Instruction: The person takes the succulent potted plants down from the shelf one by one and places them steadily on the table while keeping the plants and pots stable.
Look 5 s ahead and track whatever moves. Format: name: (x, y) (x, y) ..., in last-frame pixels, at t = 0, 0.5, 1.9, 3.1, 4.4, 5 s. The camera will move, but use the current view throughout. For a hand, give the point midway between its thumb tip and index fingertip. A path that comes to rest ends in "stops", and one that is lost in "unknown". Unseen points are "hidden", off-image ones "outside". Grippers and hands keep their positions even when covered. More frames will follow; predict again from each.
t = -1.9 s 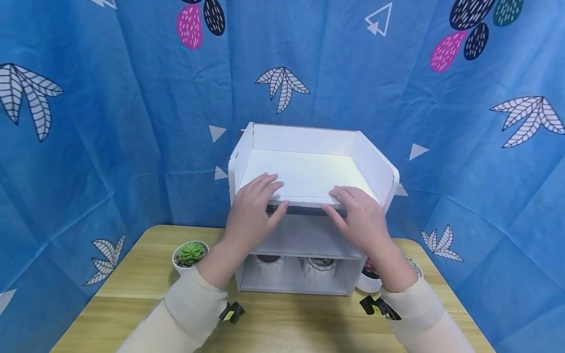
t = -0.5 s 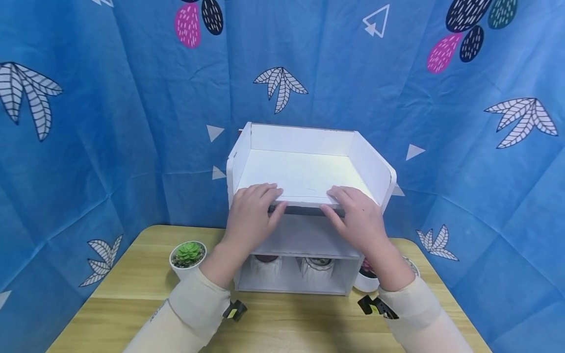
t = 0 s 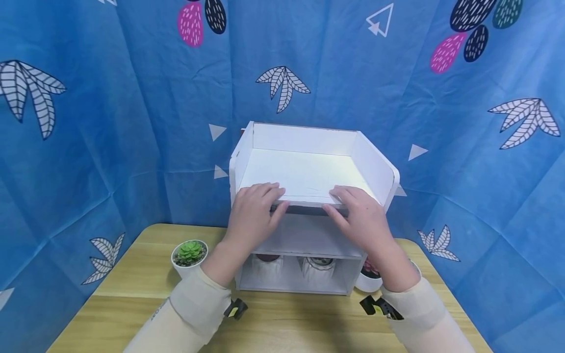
right hand: (324, 201) (326, 201) (335, 242) (328, 278) (328, 273) (324, 263)

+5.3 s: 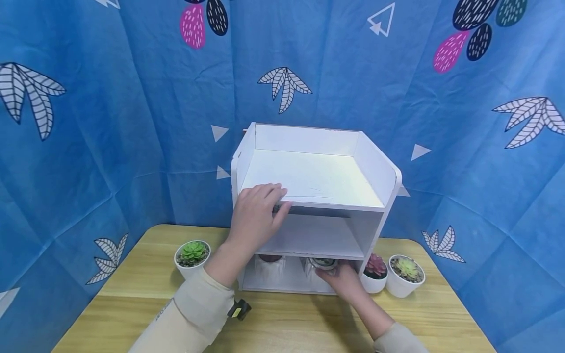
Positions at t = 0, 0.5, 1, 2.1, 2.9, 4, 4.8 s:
olive-green succulent in ribbed white pot: (321, 269) (321, 268) (321, 268) (320, 275) (325, 287) (348, 295) (387, 298)
right hand: (323, 261) (319, 259) (319, 259) (322, 267) (326, 278) (348, 287) (389, 286)

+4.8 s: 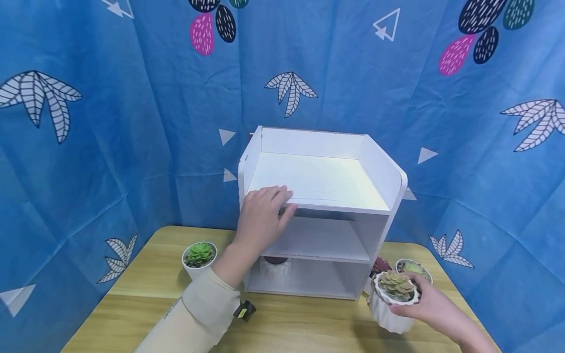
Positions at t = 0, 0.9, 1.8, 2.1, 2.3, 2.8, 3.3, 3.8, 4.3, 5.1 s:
olive-green succulent in ribbed white pot: (393, 301) (430, 284) (448, 264) (452, 263) (454, 263) (456, 266) (453, 273) (449, 281) (447, 289) (443, 294)
right hand: (395, 289) (433, 272) (455, 255) unknown

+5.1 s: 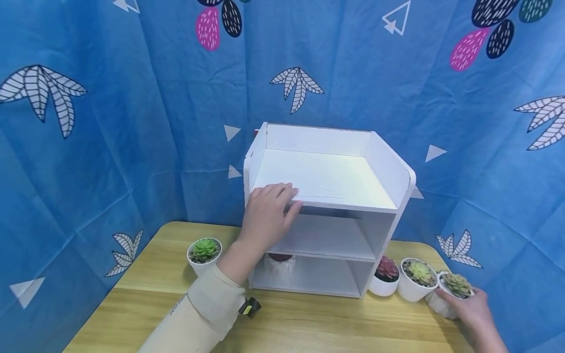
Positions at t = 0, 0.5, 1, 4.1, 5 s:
olive-green succulent in ribbed white pot: (450, 295) (450, 296) (450, 297) (461, 300) (461, 300)

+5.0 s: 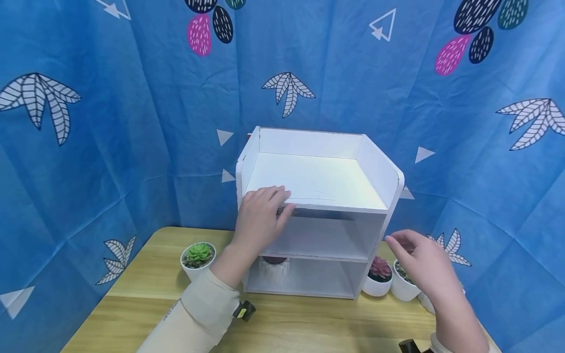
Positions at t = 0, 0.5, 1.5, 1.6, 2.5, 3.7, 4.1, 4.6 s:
right hand: (385, 239) (374, 222) (349, 202) (348, 201) (337, 195) (335, 201) unknown

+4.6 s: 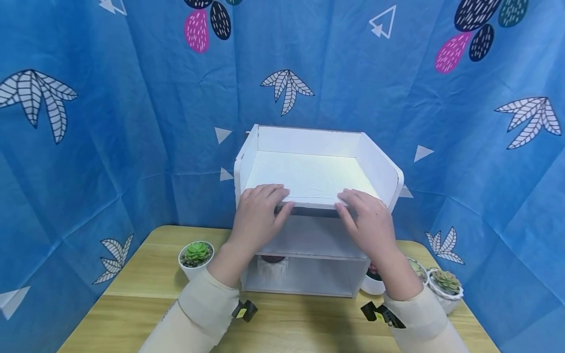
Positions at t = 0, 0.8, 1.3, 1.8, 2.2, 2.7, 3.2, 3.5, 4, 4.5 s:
left hand: (289, 198) (289, 197) (288, 199) (287, 209) (286, 216) (284, 227) (282, 238) (280, 244) (280, 254) (278, 261)

